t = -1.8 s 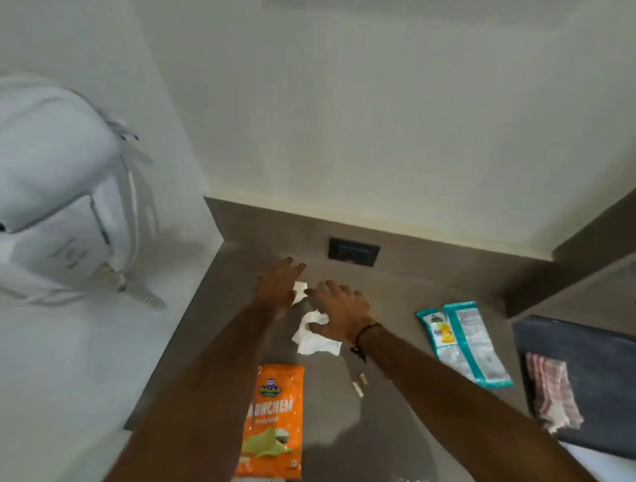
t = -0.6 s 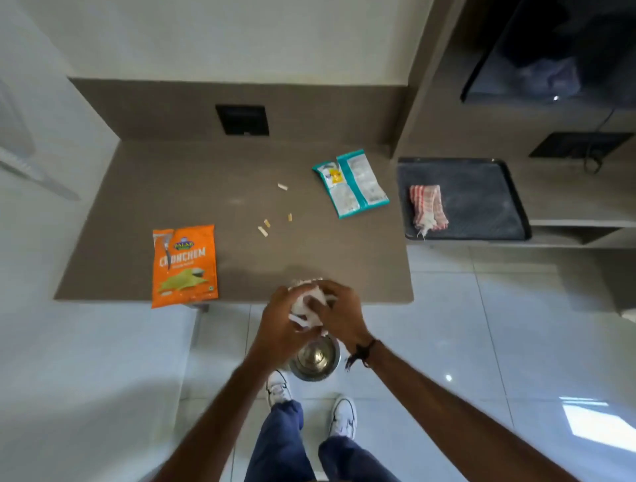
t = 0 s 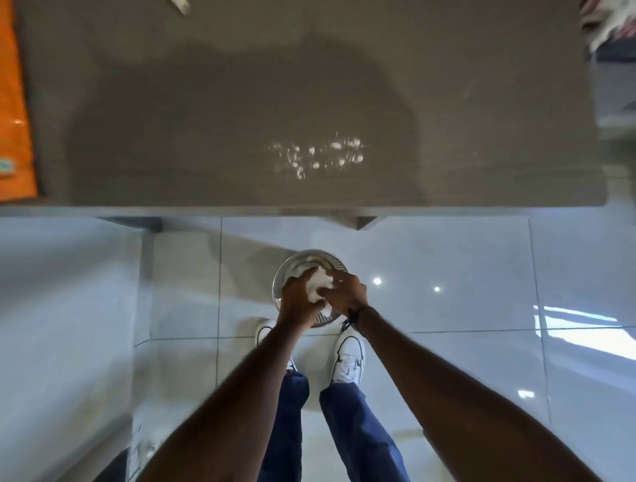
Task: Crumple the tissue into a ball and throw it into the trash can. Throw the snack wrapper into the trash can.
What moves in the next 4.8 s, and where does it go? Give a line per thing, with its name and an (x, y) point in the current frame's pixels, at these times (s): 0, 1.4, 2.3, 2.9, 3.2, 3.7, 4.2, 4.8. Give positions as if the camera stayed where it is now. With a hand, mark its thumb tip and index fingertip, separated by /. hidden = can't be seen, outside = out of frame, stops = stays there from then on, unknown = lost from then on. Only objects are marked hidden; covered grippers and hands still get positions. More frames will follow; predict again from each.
orange snack wrapper: (12, 109) outside outside outside (441, 72) (337, 299) (320, 286) (306, 314)
teal snack wrapper: outside outside outside (518, 24) (433, 225) (335, 254) (309, 274) (305, 297)
left hand: (321, 302)/(316, 269) outside outside outside outside (305, 338)/(302, 324) (302, 305)/(296, 287) (272, 384)/(273, 343)
right hand: (319, 293)/(324, 276) outside outside outside outside (389, 329)/(384, 303) (341, 296)/(335, 284) (384, 362)/(379, 312)

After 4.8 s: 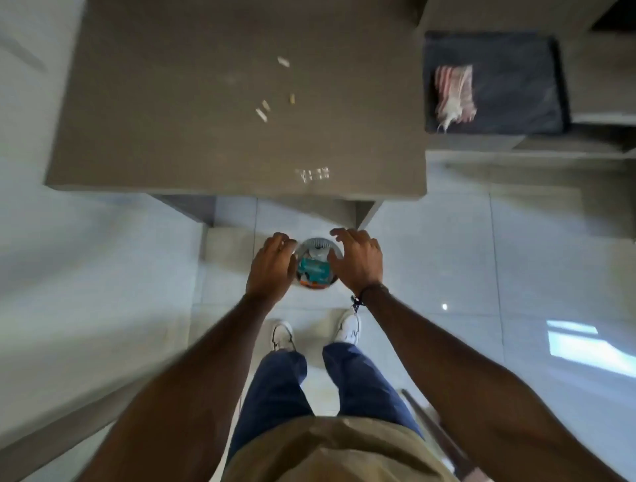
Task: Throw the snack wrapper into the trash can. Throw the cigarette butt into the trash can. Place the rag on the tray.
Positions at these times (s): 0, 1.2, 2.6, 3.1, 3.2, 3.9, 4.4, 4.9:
white cigarette butt: (261, 114) (271, 104) hidden hidden hidden hidden hidden hidden
left hand: (292, 259)/(293, 247) (261, 98)/(266, 100) (295, 235)/(301, 233) (283, 269)/(286, 255) (282, 265)/(284, 250) (314, 150)/(302, 97) (352, 157)/(345, 121) (450, 96)/(450, 87)
right hand: (334, 254)/(334, 237) (287, 56)/(284, 56) (324, 252)/(318, 251) (327, 269)/(323, 270) (329, 268)/(332, 266) (367, 170)/(394, 138) (387, 166)/(409, 141) (473, 98)/(489, 83)

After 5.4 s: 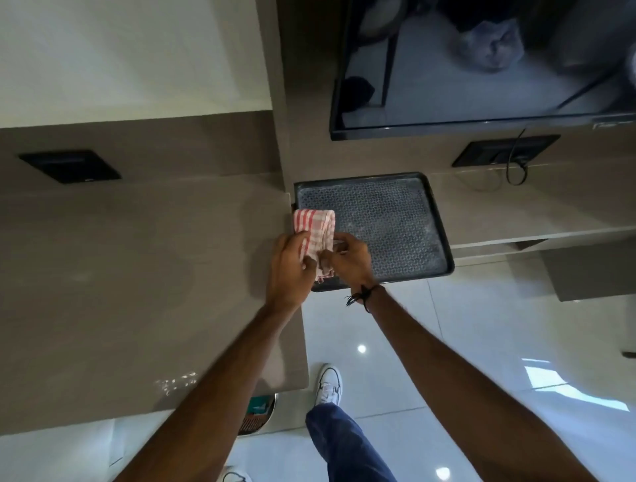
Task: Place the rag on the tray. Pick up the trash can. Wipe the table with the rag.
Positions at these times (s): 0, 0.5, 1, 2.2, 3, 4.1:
red and white checked rag: (315, 237) (266, 257) (276, 246) (276, 246) (266, 245) (161, 395)
round metal trash can: (256, 413) (256, 413) (256, 413) outside (197, 471) (165, 450)
left hand: (304, 260)/(307, 239) (226, 318)/(231, 296) (217, 426)/(214, 408) outside outside/(148, 472) (135, 472)/(124, 438)
right hand: (322, 258)/(329, 242) (276, 310)/(284, 303) (260, 418)/(271, 410) outside (208, 318)/(245, 273) (146, 443)/(129, 411)

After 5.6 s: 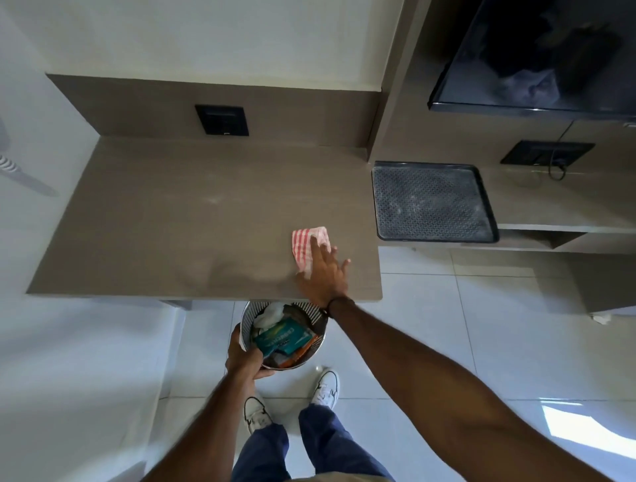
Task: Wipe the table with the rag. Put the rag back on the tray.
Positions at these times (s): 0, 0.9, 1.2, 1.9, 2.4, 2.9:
red and white checked rag: (309, 247) (325, 248) (325, 248) (325, 248) (313, 253) (385, 213)
round metal trash can: (283, 334) (294, 367) (296, 374) (297, 368) stops
left hand: (271, 341)/(248, 327) (276, 370)/(268, 360) (278, 373)/(276, 364) (276, 379)/(279, 367) (291, 263)/(290, 254) (387, 210)/(390, 197)
right hand: (301, 274)/(315, 241) (311, 374)/(311, 379) (308, 384)/(309, 385) (306, 372)/(303, 372) (319, 266)/(338, 260) (399, 208)/(406, 204)

